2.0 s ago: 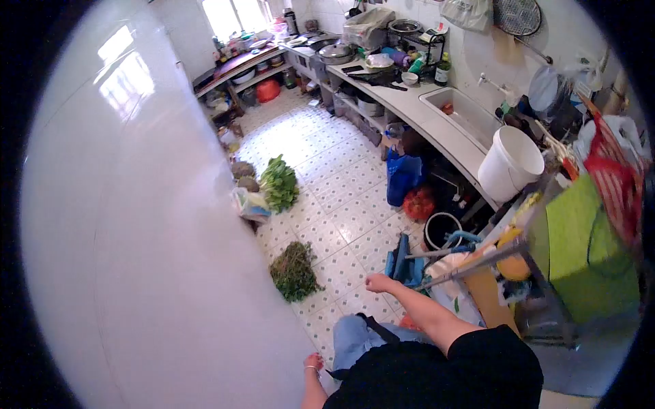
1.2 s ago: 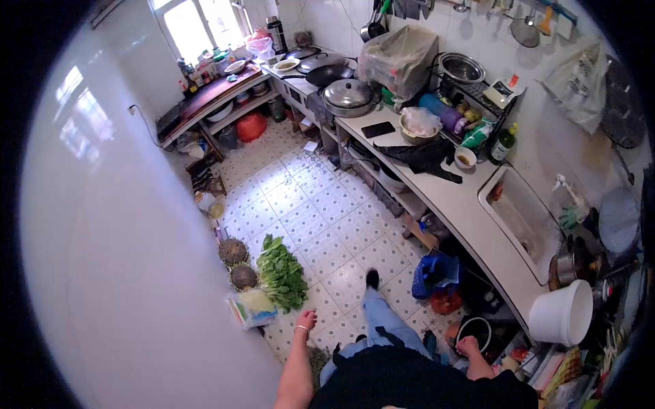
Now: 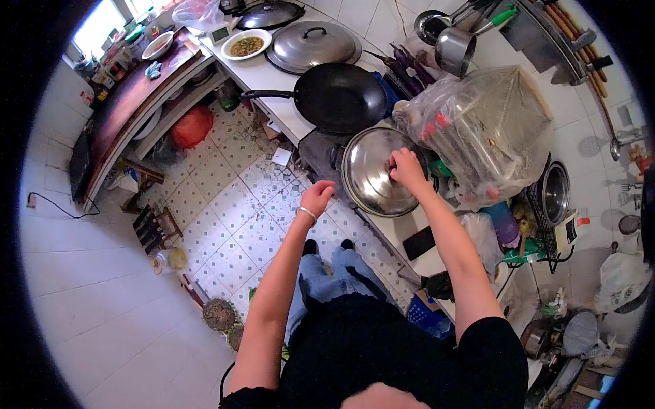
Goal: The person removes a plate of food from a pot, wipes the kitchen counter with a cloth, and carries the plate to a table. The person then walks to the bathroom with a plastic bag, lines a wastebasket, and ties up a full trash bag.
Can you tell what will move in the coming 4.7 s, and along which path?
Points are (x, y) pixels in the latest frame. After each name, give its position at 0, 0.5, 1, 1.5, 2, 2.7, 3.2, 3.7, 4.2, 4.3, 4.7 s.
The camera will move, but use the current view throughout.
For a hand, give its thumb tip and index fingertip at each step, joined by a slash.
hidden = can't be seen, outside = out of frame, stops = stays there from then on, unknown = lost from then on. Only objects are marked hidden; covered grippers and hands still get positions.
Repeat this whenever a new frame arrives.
steel pot lid with black knob: (385, 171) (401, 175) (408, 182) (408, 185) (411, 195) (387, 168) (390, 166) (414, 157) stops
white plate of meat in red sauce with green garnish: hidden (363, 160) (368, 160) (368, 158) (364, 146) (306, 115) (323, 124) (382, 145) (479, 260) (493, 283) (494, 308)
left hand: (330, 188)/(333, 185) (361, 166)/(355, 164) (368, 172)/(356, 170) (366, 167)/(360, 166) (345, 150)/(345, 150) (288, 124)/(290, 123) (305, 126)/(307, 125) (379, 141)/(380, 143) (496, 256)/(491, 258) (507, 278)/(503, 281) (501, 302)/(498, 303)
right hand: (396, 169)/(395, 162) (424, 170)/(424, 163) (435, 173)/(435, 165) (437, 176)/(438, 168) (444, 189)/(446, 180) (408, 156)/(405, 150) (409, 151)/(407, 145) (442, 154)/(436, 150) (514, 285)/(514, 278) (521, 306)/(521, 300) (518, 329)/(518, 324)

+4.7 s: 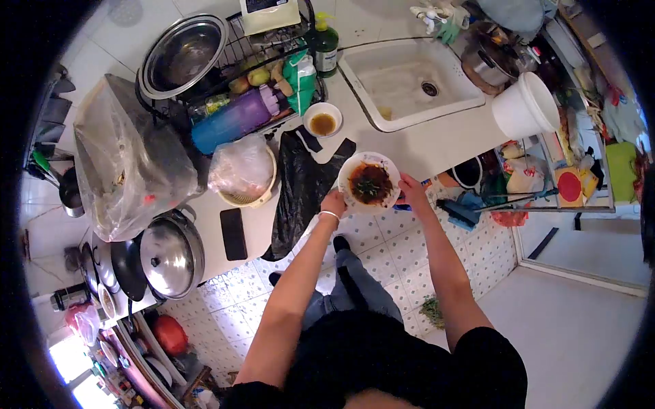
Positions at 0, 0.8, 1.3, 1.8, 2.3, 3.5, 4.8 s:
steel pot lid with black knob: (166, 258) (166, 258) (166, 258) (168, 275) (217, 312) (293, 259) hidden
steel pot with black handles: (181, 253) (181, 253) (181, 253) (184, 267) (233, 301) (292, 252) (295, 219)
left hand: (340, 195)/(343, 197) (348, 212)/(346, 211) (147, 337)/(151, 331) (143, 313)/(145, 313) (168, 323)/(170, 321) (262, 244)/(265, 243) (286, 235)/(284, 230)
right hand: (400, 181)/(396, 174) (397, 194)/(393, 189) (197, 288)/(201, 284) (151, 259)/(154, 252) (230, 337)/(231, 333) (328, 294)/(327, 292) (306, 228)/(308, 224)

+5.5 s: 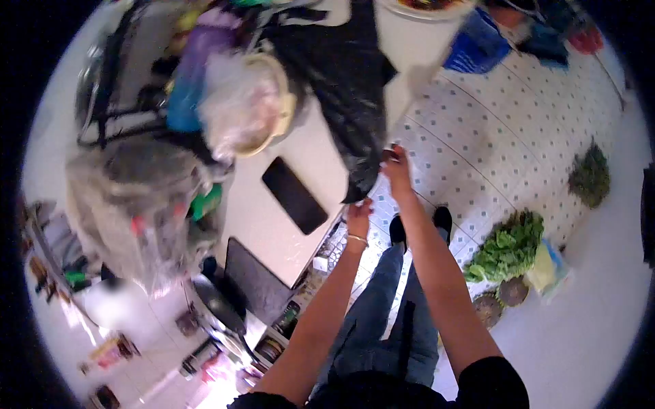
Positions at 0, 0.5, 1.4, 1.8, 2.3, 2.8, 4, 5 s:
black wok: (216, 304) (216, 304) (232, 333) (240, 350) outside outside outside outside
gray and yellow cloth: (256, 281) (256, 281) (268, 321) (275, 338) (280, 364) hidden (243, 403) (198, 335)
left hand: (362, 202)/(363, 192) (233, 339)/(227, 337) (237, 385)/(243, 382) (260, 397)/(260, 394) outside outside outside (207, 308)/(195, 301)
right hand: (386, 158)/(390, 147) (247, 356)/(239, 349) (257, 374)/(238, 366) (276, 388)/(257, 380) (295, 408)/(276, 400) outside (276, 407)/(269, 403) (198, 316)/(186, 310)

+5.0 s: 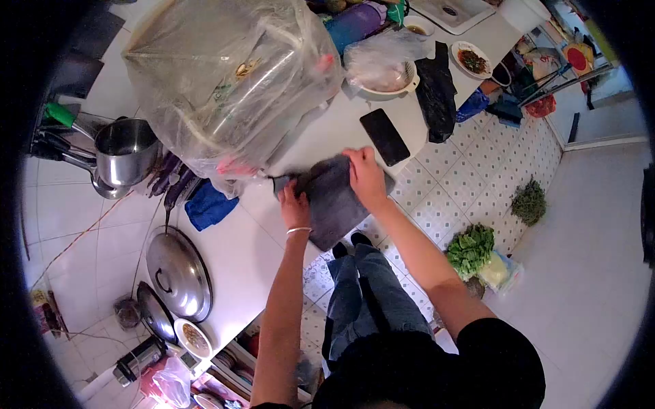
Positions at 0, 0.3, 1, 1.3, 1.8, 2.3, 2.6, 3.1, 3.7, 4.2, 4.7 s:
gray and yellow cloth: (333, 198) (337, 174) (274, 244) (262, 308) (244, 341) (214, 339) (227, 339) (242, 321) (251, 281) (227, 243) (234, 237)
black plastic bag: (437, 95) (437, 95) (437, 95) (437, 95) (437, 95) (437, 95) (437, 95) (437, 95) (437, 95) (437, 95) (433, 77)
left hand: (305, 194)/(292, 180) (346, 218)/(313, 186) (255, 272)/(243, 255) (255, 335)/(244, 325) (218, 369)/(214, 361) (193, 375)/(189, 370) (200, 377)/(196, 372) (238, 365)/(234, 360) (234, 315)/(220, 308) (232, 273)/(215, 264) (486, 121)/(470, 109)
right hand: (352, 167)/(347, 151) (343, 172)/(337, 149) (280, 247)/(274, 222) (287, 318)/(268, 309) (244, 346)/(236, 345) (217, 362)/(210, 357) (223, 354)/(215, 352) (250, 355)/(245, 349) (252, 307)/(242, 295) (308, 244)/(298, 235) (496, 110)/(500, 98)

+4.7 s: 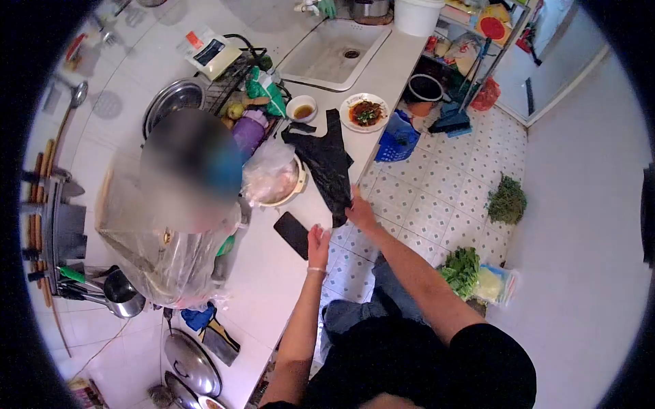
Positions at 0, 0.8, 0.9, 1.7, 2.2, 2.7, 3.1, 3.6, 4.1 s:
white plate of meat in red sauce with green garnish: (364, 112) (364, 112) (364, 122) (375, 118) (464, 87) (534, 88) (550, 73) (554, 55) (546, 38)
black plastic bag: (327, 164) (404, 234) (402, 216) (393, 172) (454, 142) (512, 121) (538, 97) (543, 75) (542, 63)
left hand: (327, 234)/(317, 224) (395, 161)/(397, 162) (393, 140)/(391, 144) (387, 87)/(372, 81) (476, 58)/(473, 55) (546, 65)/(543, 67) (557, 50)/(555, 52) (568, 32)/(565, 34) (560, 19)/(557, 21)
right hand: (348, 206)/(351, 189) (399, 98)/(399, 96) (394, 91)/(392, 89) (403, 74)/(399, 72) (500, 53)/(498, 53) (567, 69)/(565, 69) (572, 55)/(568, 55) (582, 42)/(577, 40) (573, 23)/(567, 22)

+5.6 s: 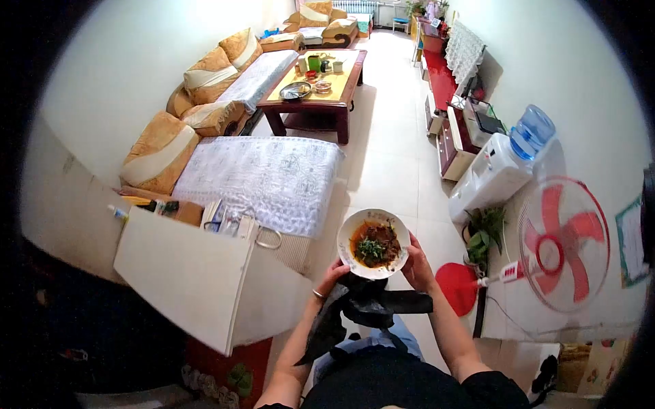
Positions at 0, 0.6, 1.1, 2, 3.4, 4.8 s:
white plate of meat in red sauce with green garnish: (374, 243) (350, 120) (333, 105) (327, 116) (333, 111) hidden
black plastic bag: (353, 309) (342, 162) (338, 130) (339, 129) (351, 117) outside
left hand: (347, 267)/(351, 255) (339, 134)/(338, 132) (328, 116)/(326, 117) (325, 126)/(322, 127) (329, 120)/(327, 124) (491, 407)/outside
right hand: (409, 246)/(405, 230) (372, 119)/(367, 117) (347, 99)/(346, 100) (336, 108)/(335, 112) (350, 103)/(352, 105) outside

